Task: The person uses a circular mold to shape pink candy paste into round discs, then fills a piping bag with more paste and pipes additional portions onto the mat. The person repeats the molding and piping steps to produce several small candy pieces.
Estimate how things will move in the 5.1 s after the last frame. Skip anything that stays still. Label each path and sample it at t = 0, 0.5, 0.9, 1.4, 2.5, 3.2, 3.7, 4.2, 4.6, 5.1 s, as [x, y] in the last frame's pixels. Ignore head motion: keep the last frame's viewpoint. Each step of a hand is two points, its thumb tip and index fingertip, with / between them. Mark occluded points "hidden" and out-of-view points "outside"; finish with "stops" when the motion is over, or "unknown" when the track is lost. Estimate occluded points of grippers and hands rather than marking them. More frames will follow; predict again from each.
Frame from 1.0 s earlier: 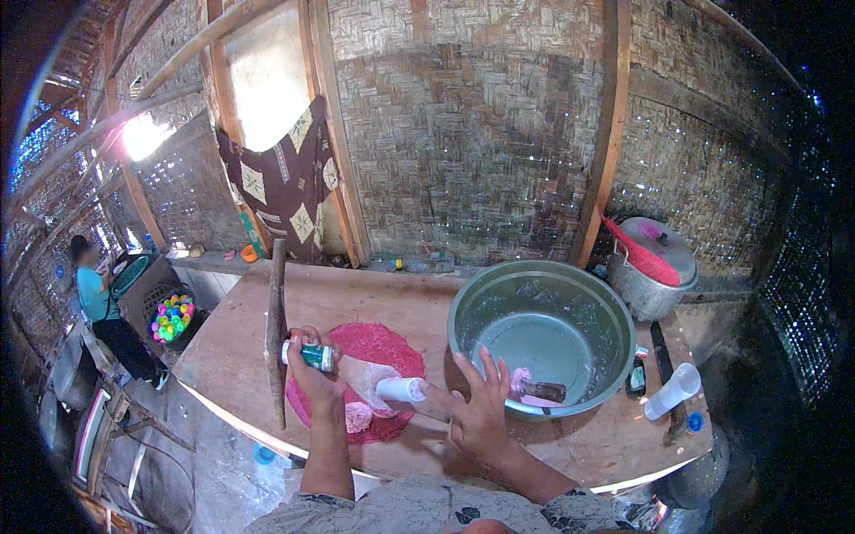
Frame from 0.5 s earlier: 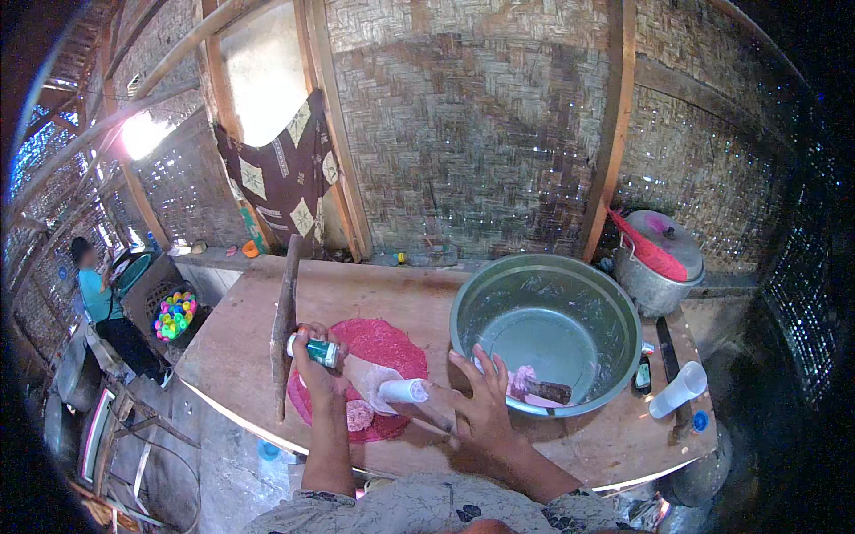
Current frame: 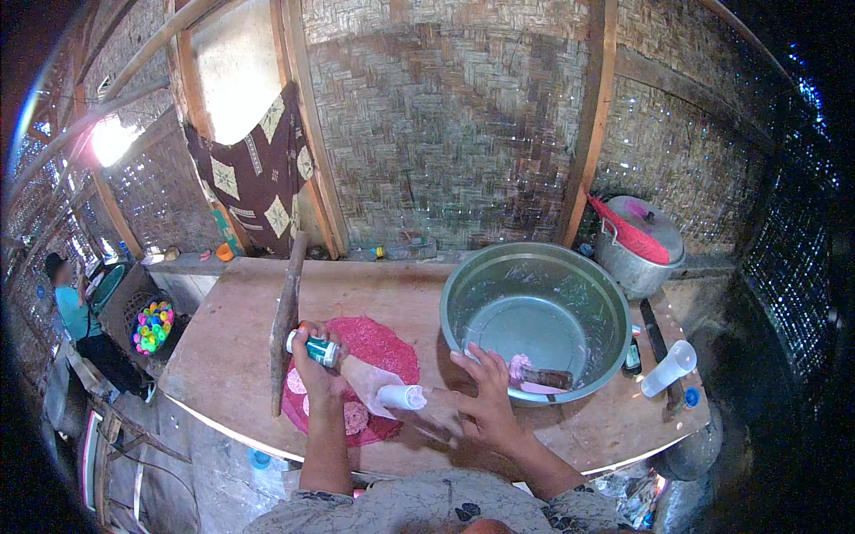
dark wooden press with green barrel: [289, 336] [299, 333] [308, 328] [318, 323] [329, 322] [321, 320] [368, 289] [412, 268] [478, 277] [466, 277]
light wooden plunger with white piston: [386, 395] [384, 404] [387, 405] [391, 403] [397, 404] [390, 401] [411, 380] [334, 276] [392, 292] [375, 313]
wooden-handled spatula knife: [541, 378] [541, 378] [541, 378] [541, 378] [541, 378] [541, 378] [534, 371] [563, 274] [520, 226] [494, 248]
left hand: [299, 326]/[311, 335] [311, 324]/[320, 335] [318, 320]/[328, 329] [331, 318]/[338, 328] [341, 317]/[351, 329] [333, 316]/[343, 326] [383, 294]/[387, 301] [427, 275]/[415, 248] [491, 287]/[488, 253] [480, 291]/[476, 261]
right hand: [451, 409]/[428, 391] [445, 408]/[435, 397] [442, 418]/[426, 405] [445, 414]/[446, 403] [453, 417]/[444, 405] [474, 427]/[477, 421] [549, 381]/[559, 376] [618, 313]/[608, 284] [573, 295]/[574, 257] [513, 323]/[523, 280]

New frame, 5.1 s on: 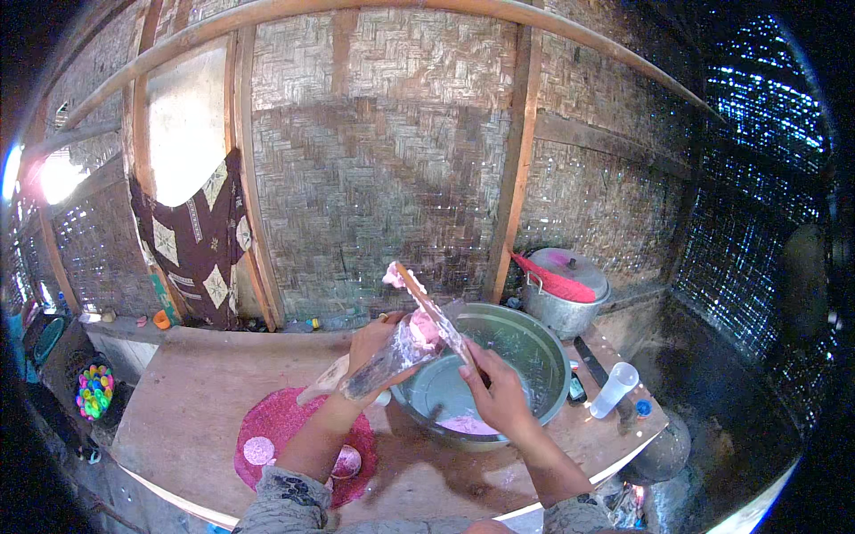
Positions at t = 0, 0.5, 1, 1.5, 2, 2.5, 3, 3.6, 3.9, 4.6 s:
dark wooden press with green barrel: [409, 342] [389, 337] [351, 320] [381, 331] [382, 345] [339, 344] [277, 329] [345, 463] [367, 491] [406, 440]
light wooden plunger with white piston: [327, 382] [286, 329] [278, 365] [301, 360] [287, 326] [246, 352] [373, 436] [409, 419] [385, 462] [452, 405]
wooden-handled spatula knife: [434, 314] [455, 347] [448, 340] [442, 340] [444, 372] [426, 382] [501, 414] stops
left hand: [423, 353]/[416, 326] [388, 328]/[373, 309] [369, 328]/[362, 307] [375, 314]/[374, 302] [383, 332]/[374, 316] [333, 339]/[331, 318] [270, 349]/[278, 349] [355, 457]/[344, 444] [414, 513]/[415, 500] [256, 489]/[240, 482]
right hand: [459, 376]/[463, 338] [501, 371]/[483, 349] [510, 383]/[491, 348] [473, 387]/[466, 353] [483, 389]/[466, 381] [493, 405]/[467, 380] [393, 409]/[366, 434] [407, 463]/[407, 394] [412, 506]/[383, 440] [474, 453]/[410, 479]

